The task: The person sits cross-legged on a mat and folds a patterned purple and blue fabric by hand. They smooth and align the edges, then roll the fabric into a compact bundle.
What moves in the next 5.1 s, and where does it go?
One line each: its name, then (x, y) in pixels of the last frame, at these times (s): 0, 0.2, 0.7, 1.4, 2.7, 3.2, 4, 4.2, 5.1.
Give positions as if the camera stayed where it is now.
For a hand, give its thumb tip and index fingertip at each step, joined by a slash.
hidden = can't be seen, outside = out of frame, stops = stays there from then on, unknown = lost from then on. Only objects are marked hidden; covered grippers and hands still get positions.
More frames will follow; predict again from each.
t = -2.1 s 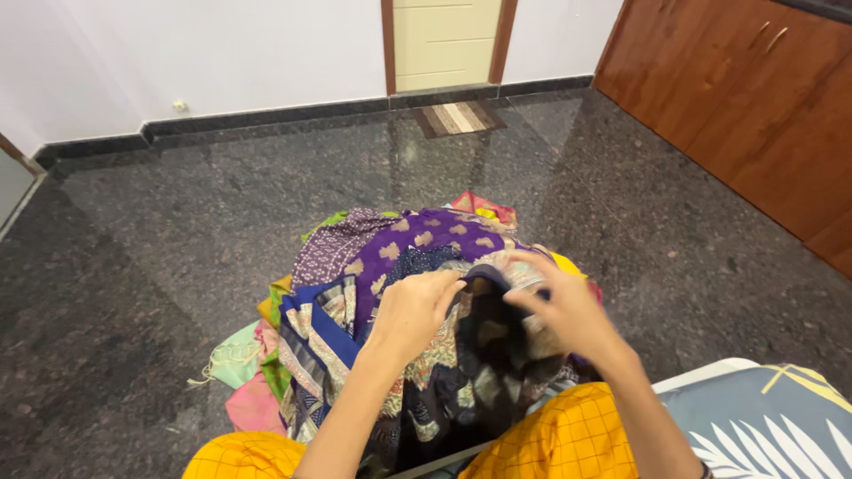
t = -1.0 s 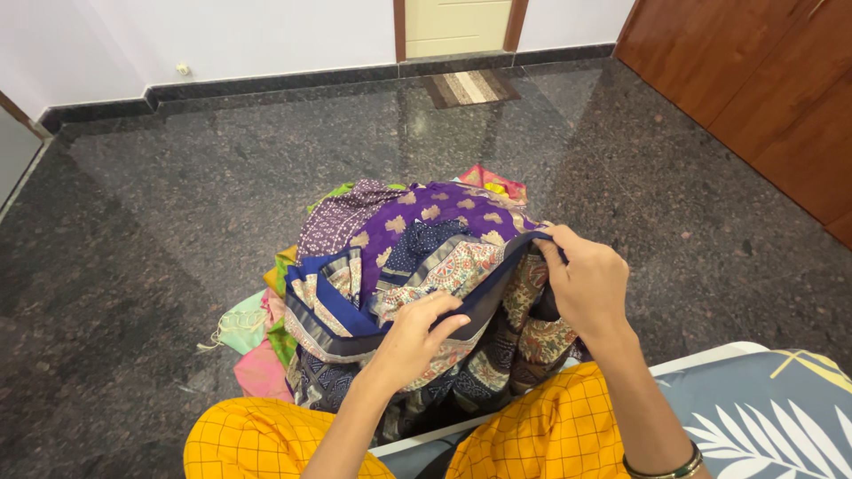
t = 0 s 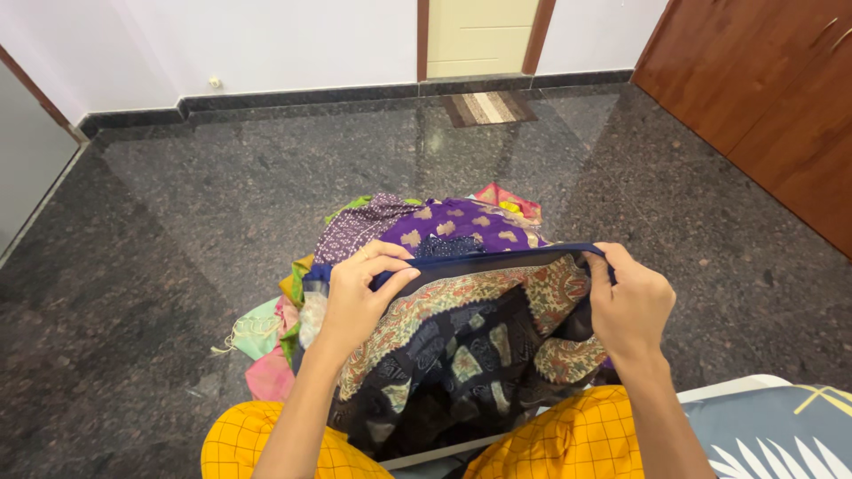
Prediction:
navy patterned saree with cream floral border: (453, 346) (458, 345) (440, 344) (473, 183) (452, 352) (468, 363) (466, 353) stops
left hand: (412, 276)/(406, 269) (411, 275)/(402, 273) (371, 236)/(368, 226) outside (485, 259)/(484, 258) (476, 304)/(471, 276) (436, 282)/(425, 286) (422, 276)/(420, 272) (482, 273)/(474, 274)
right hand: (593, 252)/(596, 245) (590, 261)/(591, 254) (521, 348)/(519, 352) outside (481, 274)/(473, 267) (556, 221)/(561, 219) (562, 229)/(569, 223) (546, 246)/(550, 239) (550, 259)/(561, 249)

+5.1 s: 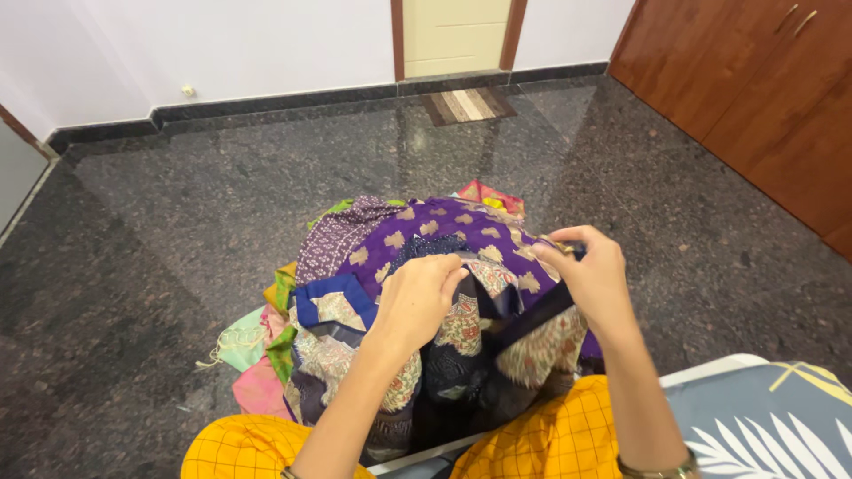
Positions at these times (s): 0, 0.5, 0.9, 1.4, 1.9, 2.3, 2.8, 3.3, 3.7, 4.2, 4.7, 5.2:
navy patterned saree with cream floral border: (450, 357) (441, 374) (442, 363) (447, 353) (454, 351) (418, 338) (441, 271) (416, 317) (405, 324) (441, 345) (430, 367) (431, 372)
left hand: (464, 272)/(456, 273) (478, 292)/(472, 292) (439, 305)/(430, 302) (412, 313)/(400, 295) (404, 296)/(393, 294) (350, 232)/(319, 251) (351, 172)/(309, 180) (327, 227)/(322, 226) (298, 219)/(282, 219) (425, 257)/(419, 255) (434, 302)/(425, 278) (398, 328)/(380, 317)
right hand: (531, 254)/(541, 243) (465, 312)/(458, 306) (522, 253)/(510, 244) (550, 224)/(547, 229) (558, 224)/(558, 229) (497, 247)/(506, 251) (552, 90)/(570, 101) (543, 179)/(552, 190) (519, 229)/(523, 240) (480, 273)/(478, 243) (469, 277)/(459, 265) (468, 251)/(469, 244)

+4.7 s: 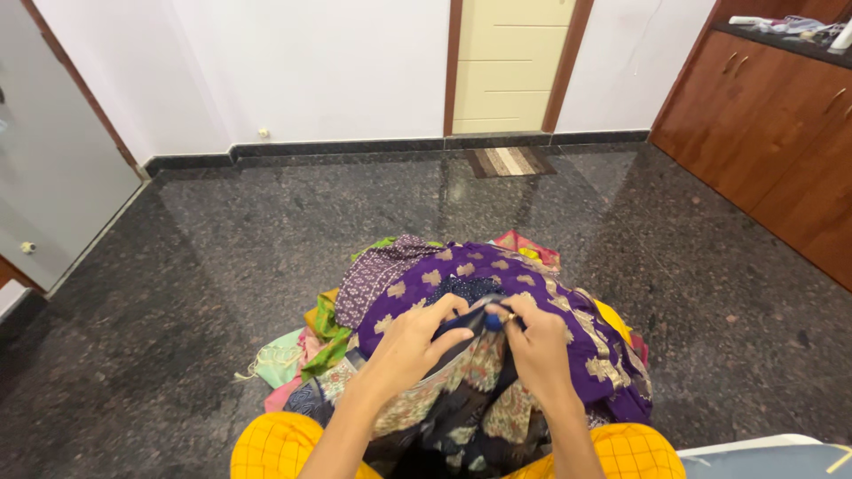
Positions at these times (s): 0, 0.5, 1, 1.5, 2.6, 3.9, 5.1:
navy patterned saree with cream floral border: (459, 399) (461, 403) (440, 360) (459, 382) (460, 402) (464, 401) (444, 384)
left hand: (469, 334)/(462, 311) (433, 356)/(416, 344) (357, 240)/(350, 232) (395, 308)/(393, 300) (466, 328)/(465, 323) (416, 338)/(407, 334) (378, 285)/(375, 272)
right hand: (504, 316)/(494, 304) (505, 288)/(507, 283) (535, 275)/(540, 264) (566, 293)/(569, 283) (494, 342)/(486, 310) (553, 310)/(555, 312) (552, 325)/(553, 329)

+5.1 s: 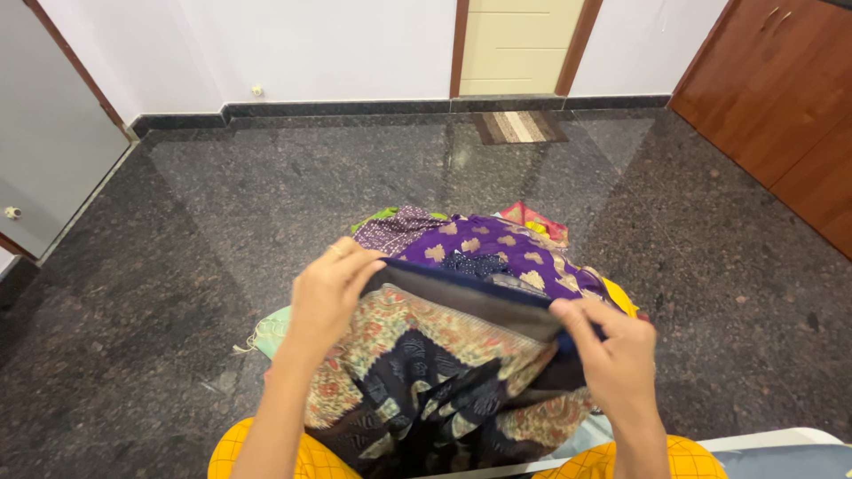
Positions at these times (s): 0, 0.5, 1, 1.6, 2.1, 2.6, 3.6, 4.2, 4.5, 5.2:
navy patterned saree with cream floral border: (446, 373) (462, 382) (456, 387) (468, 377) (446, 373) (441, 360) (463, 383) (466, 375) (447, 356) (444, 379)
left hand: (377, 267)/(375, 253) (465, 313)/(457, 309) (458, 330)/(456, 310) (427, 312)/(419, 307) (391, 274)/(374, 274) (417, 253)/(435, 235) (482, 307)/(471, 289) (428, 300)/(417, 297) (409, 234)/(399, 230) (404, 280)/(384, 278)
right hand: (563, 313)/(564, 317) (490, 330)/(495, 287) (513, 307)/(515, 310) (562, 289)/(569, 289) (526, 313)/(525, 308) (562, 297)/(555, 298) (516, 294)/(522, 295) (548, 279)/(555, 281) (554, 277)/(556, 278) (553, 300)/(554, 297)

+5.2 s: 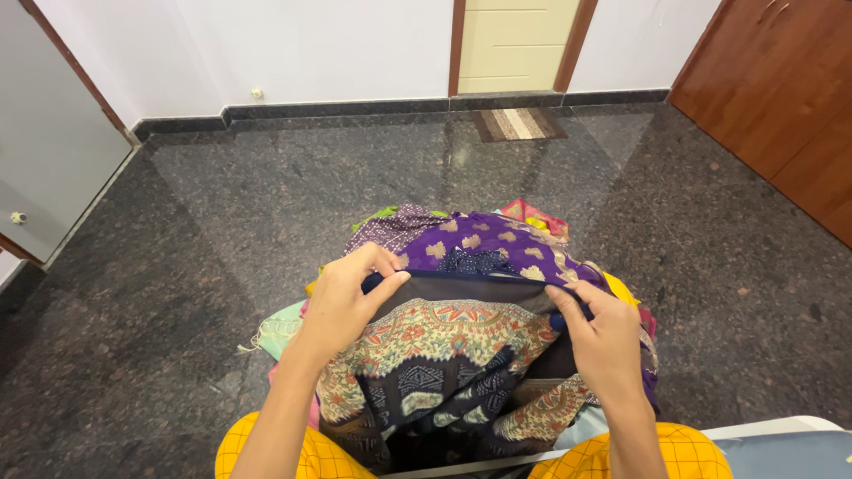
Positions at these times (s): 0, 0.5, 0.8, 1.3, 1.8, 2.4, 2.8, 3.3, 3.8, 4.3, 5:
navy patterned saree with cream floral border: (446, 373) (450, 364) (470, 386) (468, 372) (470, 373) (448, 372) (446, 366) (465, 398) (462, 383) stops
left hand: (405, 276)/(386, 274) (431, 275)/(425, 268) (492, 315)/(486, 305) (448, 327)/(436, 308) (414, 305)/(401, 299) (387, 271)/(376, 266) (392, 273)/(398, 259) (472, 333)/(474, 317) (438, 345)/(419, 330) (407, 301)/(395, 296) (432, 295)/(423, 293)
right hand: (553, 293)/(554, 290) (541, 282)/(550, 267) (482, 328)/(474, 308) (533, 285)/(532, 281) (540, 286)/(540, 286) (524, 305)/(525, 305) (524, 285)/(527, 277) (474, 338)/(469, 336) (530, 299)/(526, 306) (532, 306)/(530, 310) (521, 288)/(528, 276)

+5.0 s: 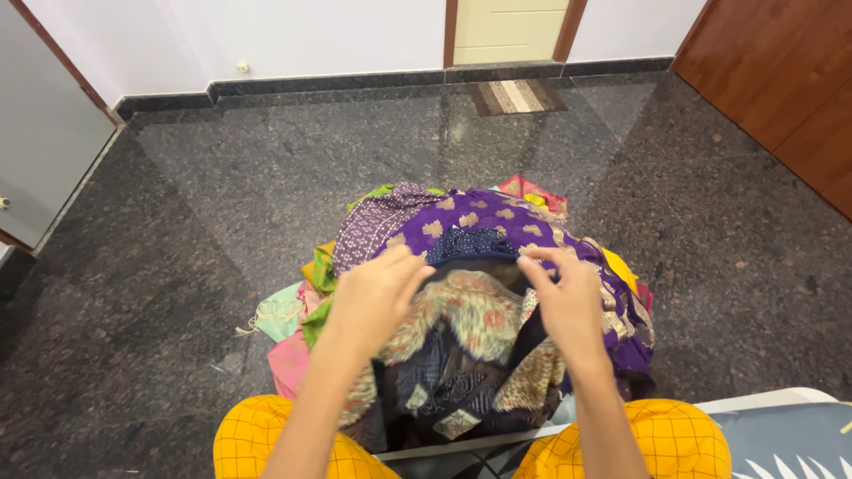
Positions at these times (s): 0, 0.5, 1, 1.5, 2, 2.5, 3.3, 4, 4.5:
navy patterned saree with cream floral border: (459, 359) (463, 373) (452, 358) (454, 356) (421, 321) (412, 131) (419, 297) (429, 337) (428, 341)
left hand: (429, 276)/(420, 274) (478, 309)/(473, 289) (412, 297)/(412, 268) (379, 293)/(377, 266) (317, 182)/(317, 176) outside (348, 131)/(342, 129) (451, 338)/(451, 333) (449, 349)/(446, 345)
right hand: (520, 267)/(527, 255) (480, 305)/(472, 301) (525, 273)/(522, 283) (543, 266)/(542, 274) (482, 246)/(493, 249) outside (491, 91)/(505, 143) (461, 339)/(489, 330) (459, 354)/(480, 344)

